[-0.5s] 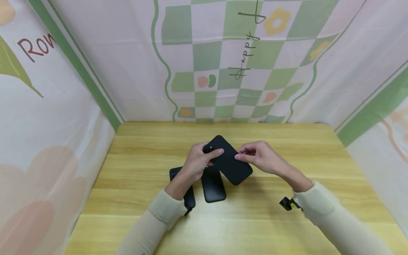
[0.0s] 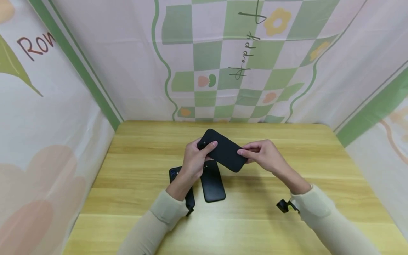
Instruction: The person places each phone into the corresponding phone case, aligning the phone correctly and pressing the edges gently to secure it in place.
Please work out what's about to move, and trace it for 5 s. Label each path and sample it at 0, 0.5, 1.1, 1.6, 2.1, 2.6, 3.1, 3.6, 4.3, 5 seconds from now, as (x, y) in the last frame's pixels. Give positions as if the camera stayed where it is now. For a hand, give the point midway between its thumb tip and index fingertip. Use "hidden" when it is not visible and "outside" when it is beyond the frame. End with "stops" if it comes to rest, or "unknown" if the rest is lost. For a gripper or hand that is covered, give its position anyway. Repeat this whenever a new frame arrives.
black phone in a black case: (223, 150) (221, 149) (221, 149) (223, 149) (224, 150) (223, 149) (226, 158) (225, 152) (221, 148) (221, 149)
left hand: (224, 142) (222, 141) (221, 140) (222, 140) (224, 141) (224, 140) (227, 149) (224, 144) (220, 141) (218, 141)
right hand: (247, 152) (248, 152) (251, 153) (252, 152) (253, 153) (253, 152) (255, 154) (256, 153) (249, 157) (250, 162)

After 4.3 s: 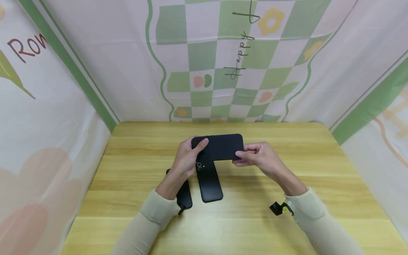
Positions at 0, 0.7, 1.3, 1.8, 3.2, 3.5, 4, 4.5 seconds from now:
black phone in a black case: (217, 147) (218, 149) (217, 144) (216, 139) (229, 163) (233, 165) (237, 173) (238, 176)
left hand: (216, 140) (214, 141) (216, 136) (218, 137) (235, 156) (240, 158) (244, 167) (241, 166)
right hand: (245, 156) (246, 161) (245, 159) (238, 153) (244, 161) (249, 165) (252, 173) (252, 174)

